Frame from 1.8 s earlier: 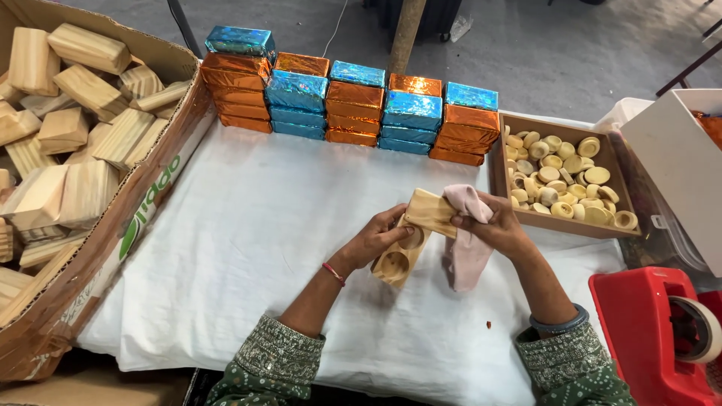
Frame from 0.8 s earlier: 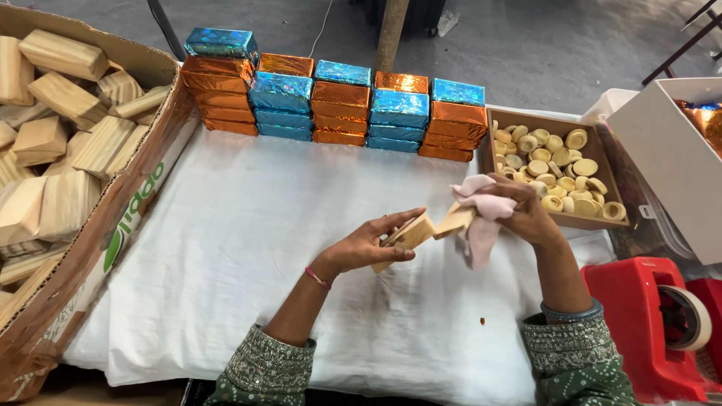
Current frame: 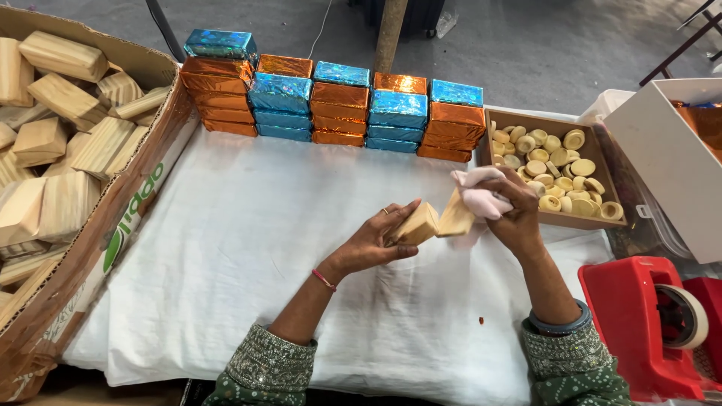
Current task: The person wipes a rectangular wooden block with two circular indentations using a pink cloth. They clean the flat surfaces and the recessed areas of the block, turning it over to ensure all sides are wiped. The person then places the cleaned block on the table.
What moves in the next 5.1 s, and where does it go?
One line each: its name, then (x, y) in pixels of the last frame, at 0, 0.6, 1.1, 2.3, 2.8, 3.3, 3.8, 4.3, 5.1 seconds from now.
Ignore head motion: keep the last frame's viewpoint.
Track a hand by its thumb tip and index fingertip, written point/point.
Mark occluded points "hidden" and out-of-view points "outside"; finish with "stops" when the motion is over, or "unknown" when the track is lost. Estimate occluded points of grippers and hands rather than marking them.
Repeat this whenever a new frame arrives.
wooden block with two round recesses and swivel lid: (420, 226) (414, 223) (394, 249) (408, 223) (400, 237) (396, 222) (391, 220) (385, 209) (389, 209)
pink cloth: (482, 195) (472, 215) (430, 244) (383, 265) (415, 257) (450, 228) (447, 212) (432, 224) (412, 245)
left hand: (419, 256)/(422, 199) (410, 231)/(420, 217) (406, 224)/(412, 245) (393, 212)/(409, 230) (398, 219)/(407, 209) (382, 207)/(408, 229) (374, 199)/(400, 217) (365, 193)/(394, 204) (377, 202)/(391, 186)
right hand: (470, 201)/(469, 187) (461, 205)/(458, 187) (412, 250)/(425, 229) (386, 266)/(382, 246) (397, 257)/(412, 238) (479, 181)/(469, 179) (451, 199)/(468, 161) (432, 211)/(453, 182) (421, 225)/(424, 213)

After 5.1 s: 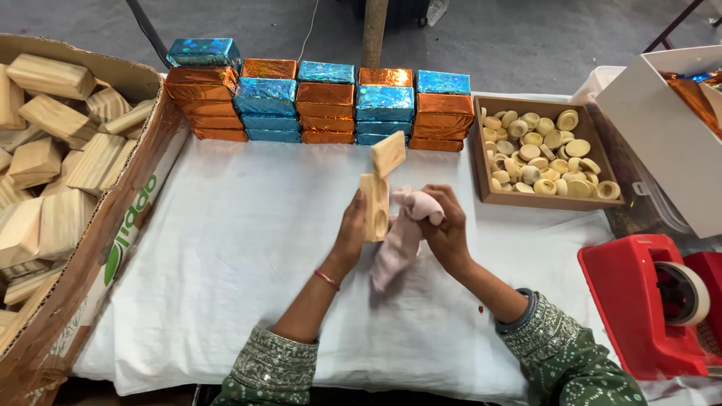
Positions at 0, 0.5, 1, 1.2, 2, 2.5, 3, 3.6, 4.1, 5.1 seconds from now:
wooden block with two round recesses and swivel lid: (377, 200) (385, 188) (386, 198) (409, 217) (390, 203) (405, 206) (393, 207) (386, 216) (348, 213) (348, 213)
pink cloth: (402, 235) (379, 249) (413, 244) (421, 239) (412, 238) (436, 210) (419, 240) (424, 221) (415, 221) (402, 212)
left hand: (363, 193)/(377, 176) (367, 198)/(376, 178) (365, 194)/(375, 186) (379, 205)/(397, 204) (363, 202)/(365, 187) (393, 219)/(388, 200) (376, 203)/(380, 188) (343, 206)/(330, 182) (408, 200)/(403, 180) (517, 148)/(524, 143)
right hand: (408, 214)/(411, 201) (383, 246)/(380, 222) (423, 225)/(416, 218) (424, 216)/(418, 210) (393, 244)/(414, 204) (432, 208)/(445, 187) (438, 224)/(425, 216) (423, 233)/(420, 200) (414, 238)/(413, 204) (417, 220)/(414, 197)

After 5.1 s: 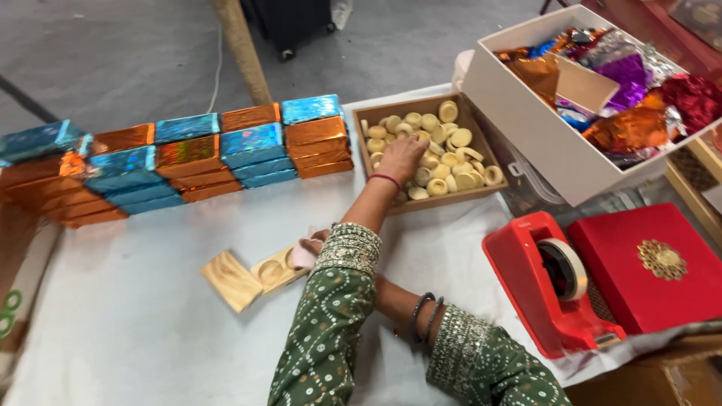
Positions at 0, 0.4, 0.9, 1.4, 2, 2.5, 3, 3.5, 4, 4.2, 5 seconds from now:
pink cloth: (305, 254) (296, 260) (282, 269) (302, 274) (313, 297) (316, 298) (319, 285) (317, 299) (306, 321) (317, 301) (308, 310)
small round wooden cup: hidden (334, 224) (289, 270) (294, 273) (299, 279) (296, 275) (290, 268) (285, 268) (287, 269) (289, 266) (299, 272)
left hand: (416, 151)/(422, 145) (332, 229)/(340, 210) (281, 266)/(299, 276) (299, 285)/(301, 274) (303, 294)/(304, 269) (301, 291)/(299, 259) (279, 269)/(297, 250) (290, 280)/(287, 253) (281, 270)/(303, 263) (272, 264)/(296, 265) (295, 285)/(306, 264)
right hand: (322, 258)/(314, 234) (325, 253)/(321, 242) (293, 282)/(281, 268) (298, 284)/(288, 264) (306, 277)/(290, 259) (310, 272)/(300, 252) (313, 265)/(309, 243) (311, 281)/(299, 266) (307, 288)/(297, 282) (320, 272)/(311, 272) (311, 272)/(297, 252)

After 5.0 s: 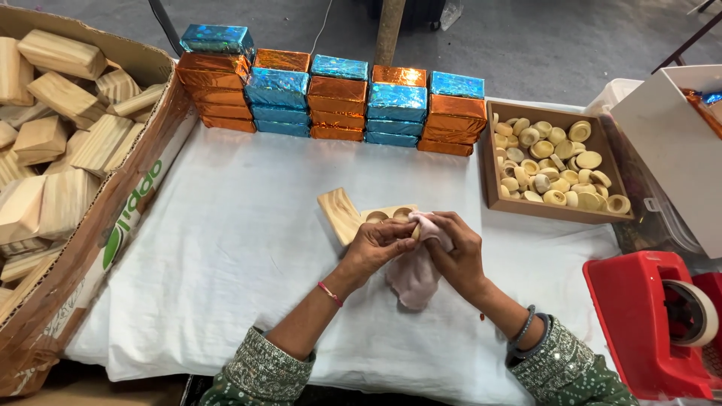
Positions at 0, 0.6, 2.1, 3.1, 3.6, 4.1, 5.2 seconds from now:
pink cloth: (415, 268) (412, 268) (410, 272) (400, 277) (433, 245) (432, 246) (438, 267)
small round wooden cup: (415, 231) (410, 237) (404, 221) (402, 230) (379, 220) stops
left hand: (411, 241)/(421, 227) (408, 237)/(420, 232) (408, 234)/(411, 213) (400, 227)/(403, 220) (376, 214)/(376, 210) (378, 214)/(375, 213) (539, 178)/(543, 164)
right hand: (425, 236)/(423, 212) (416, 243)/(417, 224) (419, 250)/(411, 227) (414, 247)/(409, 228) (445, 209)/(441, 208) (443, 208)/(441, 208) (429, 215)/(438, 211)

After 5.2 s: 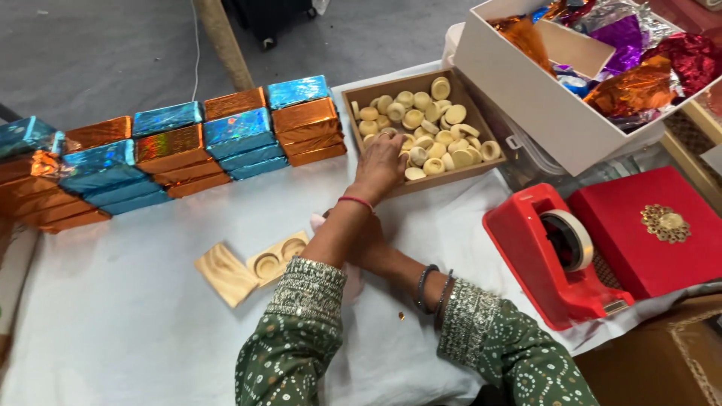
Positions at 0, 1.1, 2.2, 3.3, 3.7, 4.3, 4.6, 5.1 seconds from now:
pink cloth: (347, 276) (315, 279) (315, 296) (306, 297) stops
small round wooden cup: hidden (278, 265) (279, 270) (294, 265) (292, 271) (301, 268) stops
left hand: (410, 154)/(408, 139) (292, 275)/(266, 231) (292, 281)/(263, 241) (290, 278)/(298, 256) (285, 269)/(303, 272) (291, 269)/(307, 262) (292, 279)/(298, 254) (293, 268)/(304, 258)
right hand: (319, 230)/(330, 221) (312, 255)/(306, 243) (302, 271)/(287, 247) (309, 263)/(285, 243) (297, 275)/(279, 260) (303, 265)/(285, 250) (312, 263)/(288, 243) (304, 267)/(287, 249)

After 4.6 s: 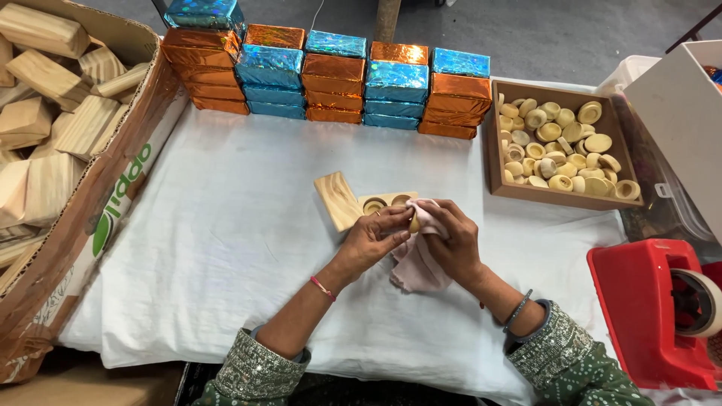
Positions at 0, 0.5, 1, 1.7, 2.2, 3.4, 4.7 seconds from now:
small round wooden cup: (414, 223) (409, 225) (407, 227) (406, 227) (401, 215) (404, 223) (399, 208)
left hand: (408, 233)/(415, 213) (405, 224)/(413, 220) (404, 224)/(415, 223) (402, 223)/(412, 214) (397, 217)/(406, 200) (408, 232)/(408, 218) (397, 216)/(400, 205)
right hand: (425, 226)/(418, 198) (418, 227)/(418, 204) (413, 229)/(413, 205) (415, 229)/(414, 205) (424, 221)/(419, 199) (420, 229)/(413, 199) (420, 238)/(405, 216)

